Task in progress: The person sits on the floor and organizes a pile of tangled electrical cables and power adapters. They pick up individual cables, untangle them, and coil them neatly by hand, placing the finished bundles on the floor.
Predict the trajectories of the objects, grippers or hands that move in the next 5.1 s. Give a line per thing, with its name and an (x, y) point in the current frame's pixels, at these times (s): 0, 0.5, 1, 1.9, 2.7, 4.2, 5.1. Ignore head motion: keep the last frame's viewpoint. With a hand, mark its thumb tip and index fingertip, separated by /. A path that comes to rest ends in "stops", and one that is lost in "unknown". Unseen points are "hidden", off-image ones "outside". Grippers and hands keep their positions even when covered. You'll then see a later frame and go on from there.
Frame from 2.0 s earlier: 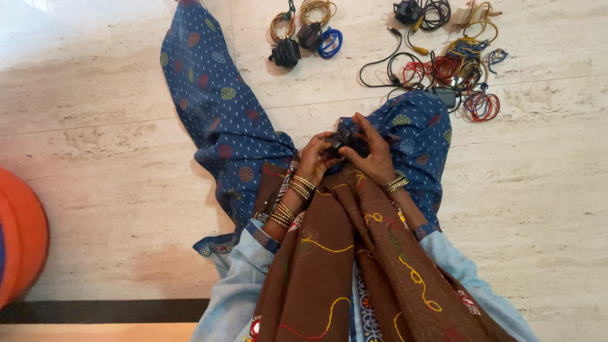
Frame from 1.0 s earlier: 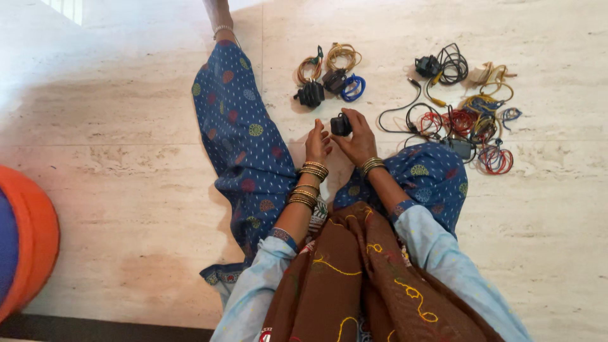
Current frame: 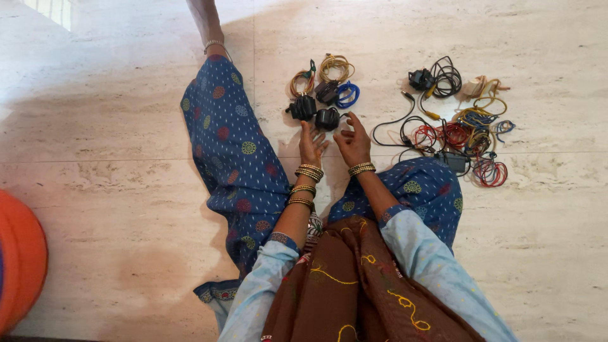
rectangular black power adapter with cord: (452, 161) (452, 161) (452, 161) (452, 161) (452, 161) (396, 184) (365, 207)
left hand: (301, 124)/(311, 122) (310, 132)/(319, 138) (318, 139)/(327, 147) (304, 130)/(325, 130) (340, 143)/(351, 139) (372, 190)/(370, 169) (368, 218)/(369, 200)
right hand: (335, 137)/(350, 112) (334, 153)/(341, 139) (329, 166)/(332, 152) (326, 143)/(339, 119) (345, 154)/(350, 140) (401, 192)/(395, 179) (394, 205)/(398, 203)

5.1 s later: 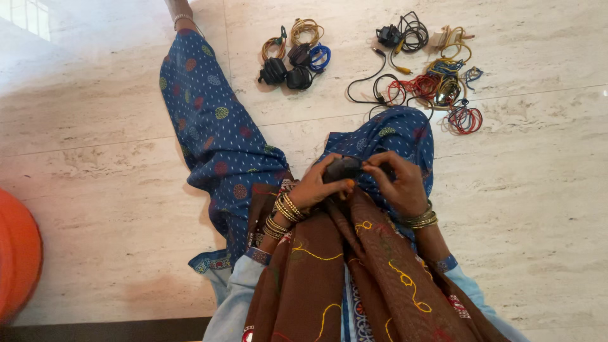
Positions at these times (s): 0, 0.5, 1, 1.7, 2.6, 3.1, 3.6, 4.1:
rectangular black power adapter with cord: (342, 171) (283, 138) (249, 139) (130, 193) (282, 151) (330, 160) (337, 169) (272, 147)
left hand: (349, 183)/(349, 165) (277, 134)/(287, 129) (237, 137)/(244, 126) (100, 198)/(108, 188) (273, 148)/(269, 140) (323, 157)/(321, 144) (332, 171)/(330, 155) (257, 149)/(261, 136)
right hand: (371, 166)/(375, 163) (439, 153)/(439, 153) (474, 177)/(486, 179) (585, 197)/(577, 207) (511, 144)/(512, 144) (361, 174)/(357, 156) (368, 164)/(364, 160) (324, 186)/(325, 179)

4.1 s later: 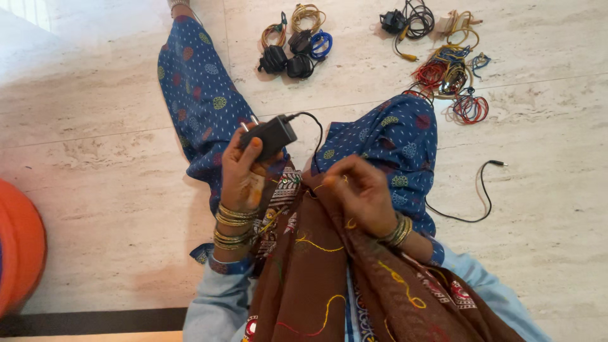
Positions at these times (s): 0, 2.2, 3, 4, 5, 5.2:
rectangular black power adapter with cord: (269, 138) (301, 133) (343, 135) (392, 168) (367, 129) (375, 148)
left hand: (256, 139)/(259, 126) (293, 132)/(296, 118) (328, 136)/(335, 125) (379, 169)/(388, 150) (367, 136)/(358, 115) (377, 155)/(374, 131)
right hand: (324, 178)/(325, 170) outside/(240, 337) (377, 135)/(365, 121) (405, 145)/(404, 139) (375, 183)/(374, 170) (397, 157)/(400, 146)

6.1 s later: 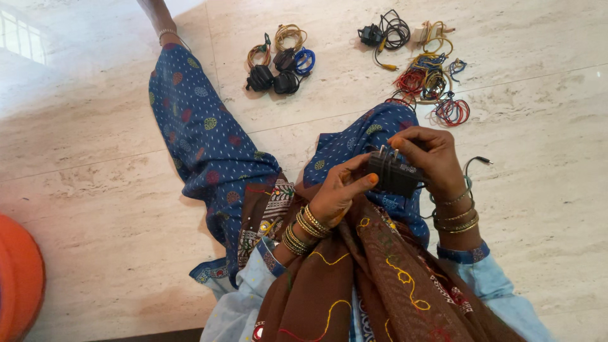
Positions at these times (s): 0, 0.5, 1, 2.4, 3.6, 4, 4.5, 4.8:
rectangular black power adapter with cord: (392, 174) (383, 161) (365, 143) (358, 145) (354, 142) (357, 148) (387, 181) (365, 158)
left hand: (376, 180)/(383, 158) (370, 169)/(367, 151) (360, 153)/(350, 131) (354, 152)/(343, 132) (348, 150)/(340, 130) (350, 156)/(344, 132) (369, 186)/(376, 161) (351, 165)/(352, 146)
right hand: (397, 144)/(394, 144) (381, 162)/(376, 161) (368, 182)/(365, 175) (371, 189)/(371, 178) (361, 191)/(355, 180) (393, 178)/(392, 172) (401, 147)/(395, 149) (378, 168)/(375, 172)

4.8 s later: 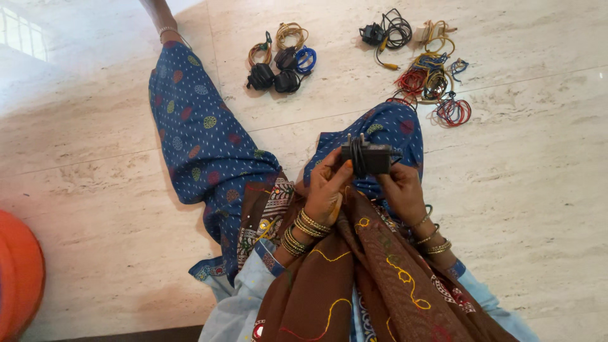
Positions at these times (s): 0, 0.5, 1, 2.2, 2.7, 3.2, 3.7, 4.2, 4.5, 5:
rectangular black power adapter with cord: (366, 158) (350, 146) (369, 165) (364, 157) stops
left hand: (352, 165)/(352, 146) (342, 154)/(335, 135) (361, 173)/(362, 149) (357, 170)/(352, 138) (356, 164)/(351, 159) stops
right hand: (379, 168)/(376, 172) (362, 194)/(358, 185) (392, 166)/(395, 157) (376, 170)/(377, 155) (370, 171)/(372, 161) (363, 171)/(365, 163) (361, 172)/(362, 164) (361, 172)/(362, 165) (361, 170)/(364, 163) (367, 169)/(369, 158)

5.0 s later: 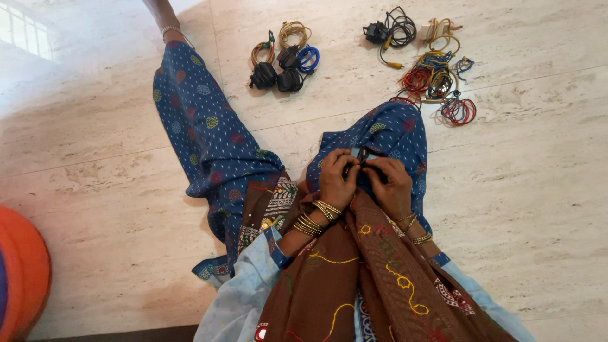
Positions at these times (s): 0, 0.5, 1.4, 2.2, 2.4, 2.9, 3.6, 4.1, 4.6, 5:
rectangular black power adapter with cord: (362, 160) (362, 160) (351, 151) (345, 121) (339, 109) (334, 87) (314, 73) stops
left hand: (355, 167)/(353, 162) (353, 163)/(353, 157) (339, 151)/(339, 139) (318, 145)/(320, 139) (312, 135)/(314, 132) (301, 106)/(295, 105) (309, 107)/(308, 99) (372, 135)/(369, 124) (370, 138)/(364, 130) (366, 136)/(360, 129)
right hand: (368, 169)/(370, 159) (364, 164)/(367, 154) (377, 153)/(379, 135) (358, 124)/(358, 113) (352, 111)/(354, 102) (342, 90)/(349, 85) (331, 89)/(339, 83) (373, 95)/(377, 88) (368, 58)/(380, 41) (362, 57)/(375, 36)

